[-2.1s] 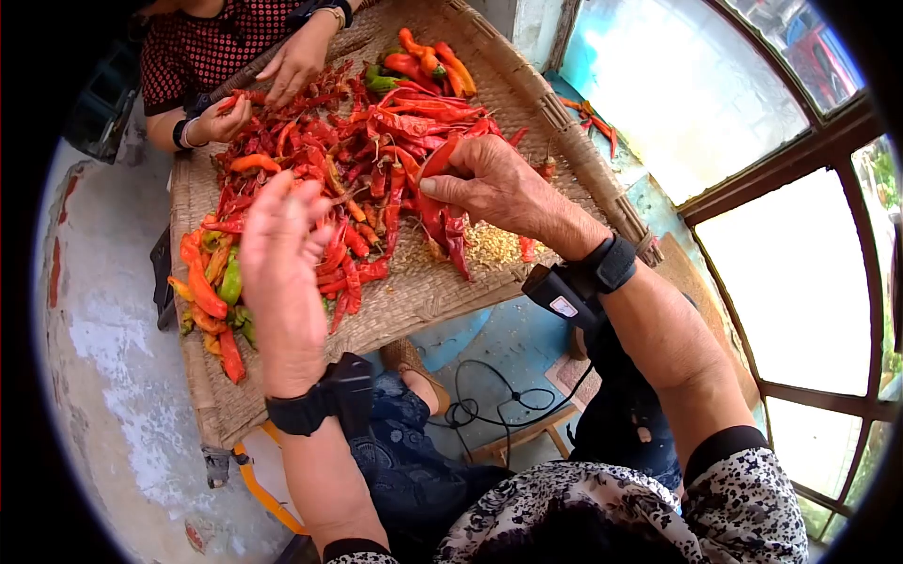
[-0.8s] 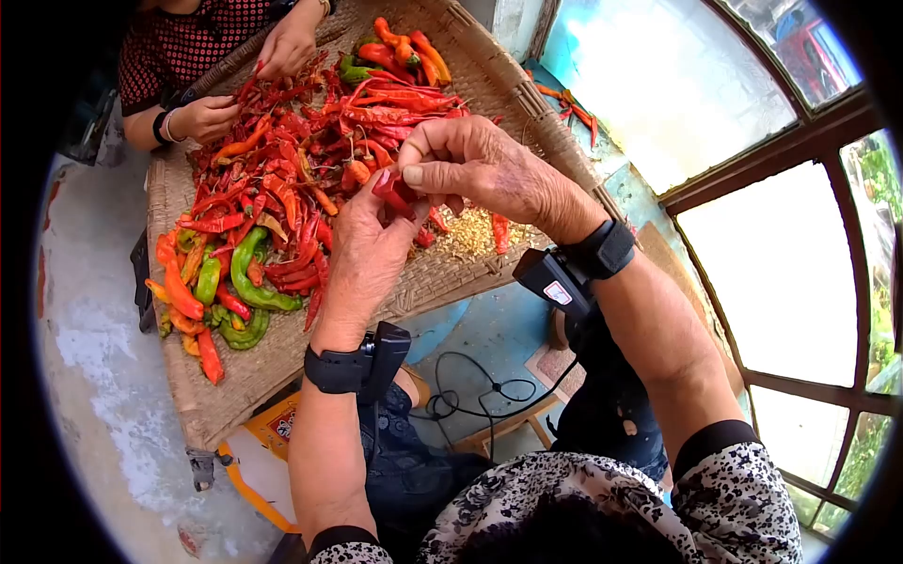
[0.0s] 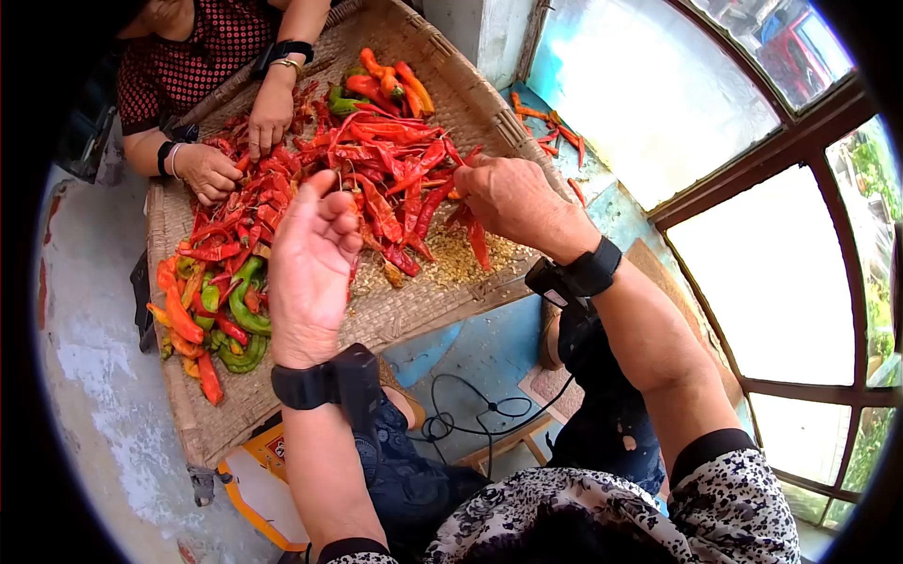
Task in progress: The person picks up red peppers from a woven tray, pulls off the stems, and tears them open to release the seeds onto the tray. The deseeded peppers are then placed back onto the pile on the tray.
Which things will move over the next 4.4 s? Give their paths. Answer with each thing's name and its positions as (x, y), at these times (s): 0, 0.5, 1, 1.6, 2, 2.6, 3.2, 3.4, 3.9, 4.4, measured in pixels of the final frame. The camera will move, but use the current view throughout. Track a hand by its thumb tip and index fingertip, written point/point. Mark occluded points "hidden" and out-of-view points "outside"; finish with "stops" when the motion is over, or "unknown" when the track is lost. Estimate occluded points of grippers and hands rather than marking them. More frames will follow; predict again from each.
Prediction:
red pepper: hidden hidden (427, 250) (412, 238) hidden hidden hidden hidden hidden hidden
red pepper: hidden hidden hidden hidden hidden hidden hidden hidden (425, 211) (411, 197)
left hand: (302, 187)/(330, 174) (425, 202)/(421, 184) (227, 210)/(246, 199) (387, 202)/(386, 205) (208, 221)/(220, 207) (439, 235)/(442, 200) (206, 227)/(222, 206) (293, 192)/(308, 173) (432, 225)/(424, 189) (188, 249)/(215, 237)
right hand: (471, 193)/(475, 186) (440, 179)/(439, 169) (456, 253)/(476, 241) (442, 213)/(445, 205) (456, 190)/(458, 181) (443, 240)/(438, 230) (475, 190)/(471, 181) (470, 192)/(466, 185) (441, 220)/(444, 201) (435, 190)/(438, 169)

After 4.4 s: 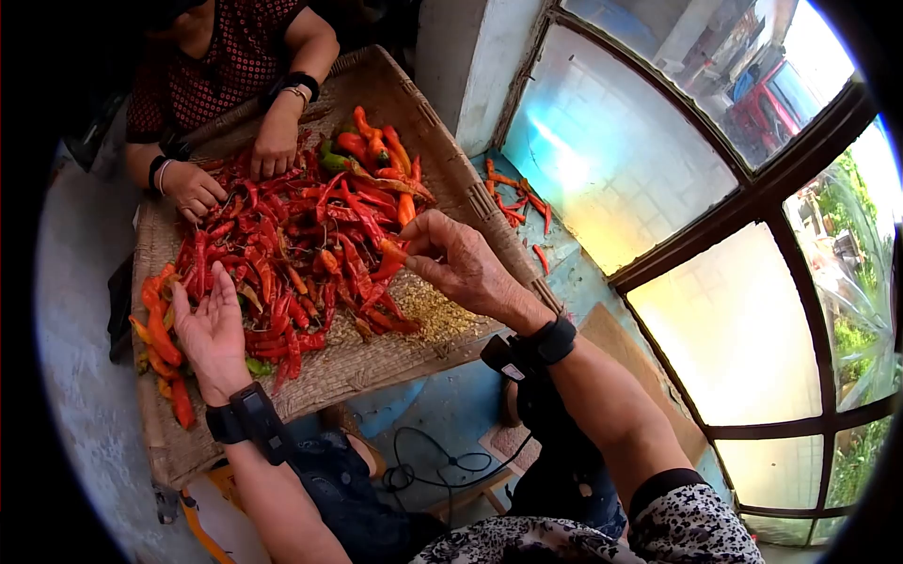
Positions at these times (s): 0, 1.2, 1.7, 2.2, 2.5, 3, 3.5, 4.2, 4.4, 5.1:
long red pepper: hidden hidden hidden hidden (386, 249) (319, 252) (371, 297) hidden hidden hidden
left hand: (178, 273)/(202, 267) (190, 270)/(219, 244) (244, 256)/(272, 231) (296, 243)/(313, 224) (354, 257)/(361, 242) (311, 238)/(336, 234) (326, 255)/(327, 236) (237, 250)/(218, 233) (374, 299)/(369, 279) (221, 250)/(209, 231)
right hand: (411, 255)/(414, 236) (331, 266)/(327, 243) (369, 287)/(364, 280) (390, 278)/(399, 269) (404, 236)/(398, 235) (375, 284)/(364, 288) (405, 211)/(390, 207) (425, 329)/(426, 316) (420, 307)/(422, 301) (432, 324)/(430, 322)

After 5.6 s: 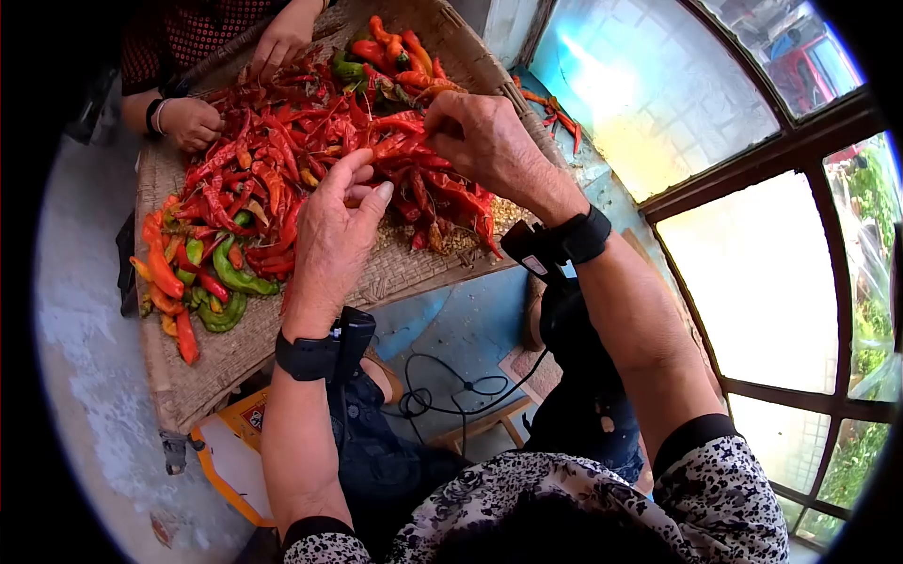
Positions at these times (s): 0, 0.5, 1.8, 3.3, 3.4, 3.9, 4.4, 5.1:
broad red pepper: (402, 144) (344, 141) hidden hidden hidden hidden hidden hidden
small yellowish pepper: hidden hidden hidden (318, 150) (222, 142) hidden hidden hidden
long red pepper: hidden hidden hidden hidden hidden (439, 208) (444, 183) hidden
left hand: (387, 180)/(365, 149) (363, 158)/(361, 156) (189, 182)/(209, 166) (330, 154)/(331, 141) (217, 151)/(226, 141) (406, 194)/(397, 164) (221, 150)/(236, 134) (161, 202)/(186, 188)
right hand: (439, 131)/(435, 123) (390, 149)/(400, 154) (410, 207)/(433, 192) (412, 189)/(400, 166) (431, 229)/(404, 212) (412, 173)/(415, 165) (425, 138)/(420, 113) (450, 213)/(478, 211)

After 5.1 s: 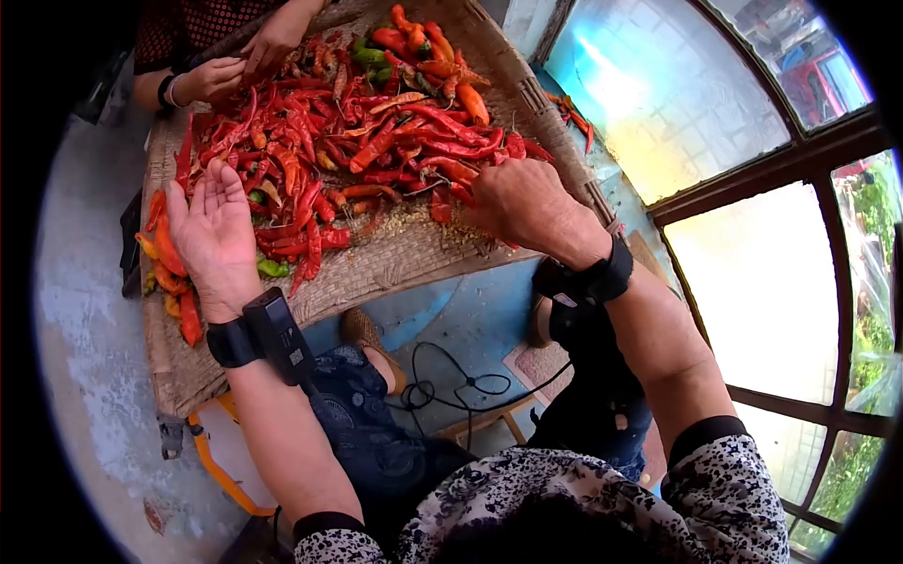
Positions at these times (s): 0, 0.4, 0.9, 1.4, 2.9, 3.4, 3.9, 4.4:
red pepper: hidden (446, 161) (164, 137) hidden hidden hidden hidden hidden
long red pepper: hidden hidden hidden (492, 166) (185, 138) hidden hidden hidden
long red pepper: hidden hidden hidden hidden hidden (519, 226) (526, 188) (409, 134)
left hand: (173, 174)/(200, 162) (434, 155)/(432, 147) (163, 169)/(190, 148) (333, 120)/(353, 112) (183, 170)/(200, 156) (399, 124)/(408, 114) (443, 141)/(443, 138) (374, 114)/(382, 122)
right hand: (472, 201)/(501, 201) (466, 180)/(474, 170) (508, 171)/(534, 173) (522, 130)/(530, 137) (517, 176)/(540, 181) (512, 188)/(525, 187) (507, 163)/(518, 159) (444, 148)/(454, 134)

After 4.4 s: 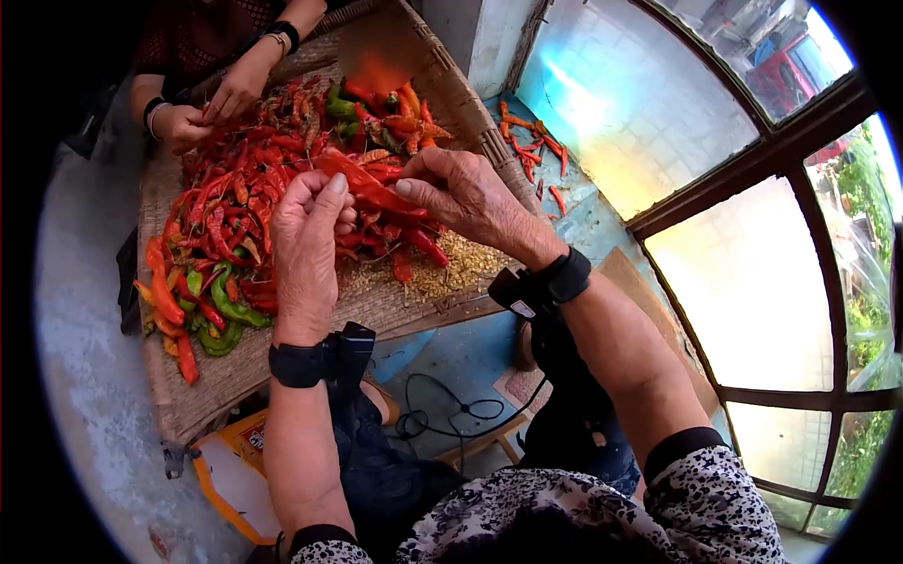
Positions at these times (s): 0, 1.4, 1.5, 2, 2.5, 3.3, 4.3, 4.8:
red pepper: hidden (425, 129) (423, 133) (395, 196) hidden hidden hidden hidden
left hand: (333, 173)/(343, 179) (388, 206)/(383, 191) (392, 211)/(387, 196) (427, 222)/(428, 224) (350, 181)/(359, 167) (342, 198)/(347, 186) (293, 187)/(301, 172) (315, 175)/(323, 174)
right hand: (399, 198)/(410, 182) (429, 158)/(424, 100) (423, 159)/(422, 108) (439, 118)/(438, 117) (410, 165)/(408, 173) (459, 145)/(463, 143) (438, 162)/(434, 152) (404, 187)/(408, 169)

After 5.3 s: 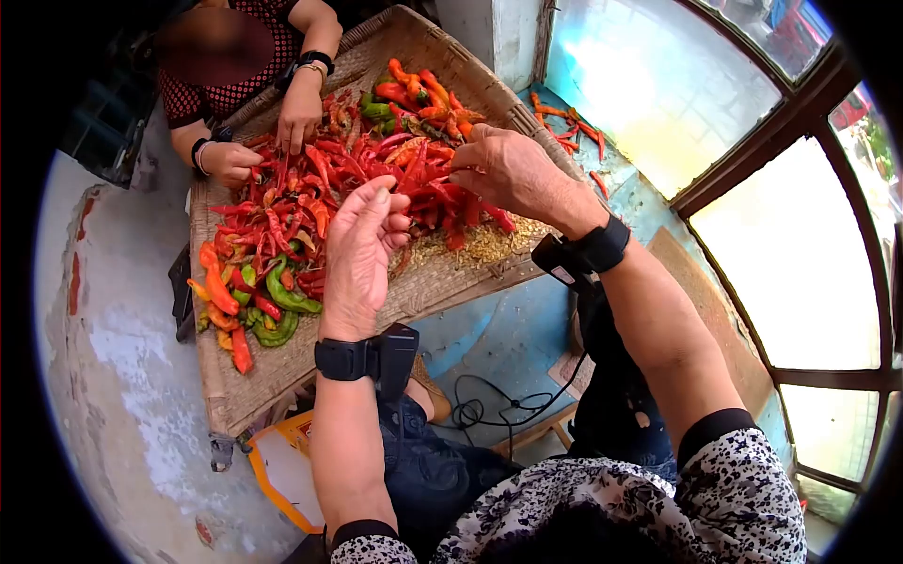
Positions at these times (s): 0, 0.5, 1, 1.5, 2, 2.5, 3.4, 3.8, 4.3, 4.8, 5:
orange-red pepper: hidden (393, 196) (283, 193) hidden hidden hidden hidden hidden hidden hidden hidden
long red pepper: hidden hidden hidden (429, 154) (334, 177) hidden hidden hidden hidden hidden hidden
small red pepper: hidden hidden hidden hidden hidden (348, 198) (375, 201) hidden hidden hidden hidden
red pepper with stem: hidden hidden hidden hidden hidden hidden hidden hidden hidden (438, 198) (406, 190)
left hand: (381, 189)/(390, 177) (409, 188)/(420, 192) (271, 194)/(289, 189) (403, 203)/(412, 194) (309, 188)/(322, 184) (350, 189)/(362, 184) (382, 192)/(386, 190) (270, 218)/(281, 209) (357, 206)/(364, 192) (426, 189)/(425, 191) (359, 183)/(365, 185)
right hand: (457, 175)/(463, 166) (397, 184)/(404, 193) (416, 155)/(428, 144) (445, 166)/(460, 162) (451, 131)/(450, 151) (400, 217)/(408, 214) (412, 203)/(406, 187) (434, 155)/(413, 127) (449, 189)/(442, 177) (453, 198)/(449, 180) (467, 188)/(465, 173)

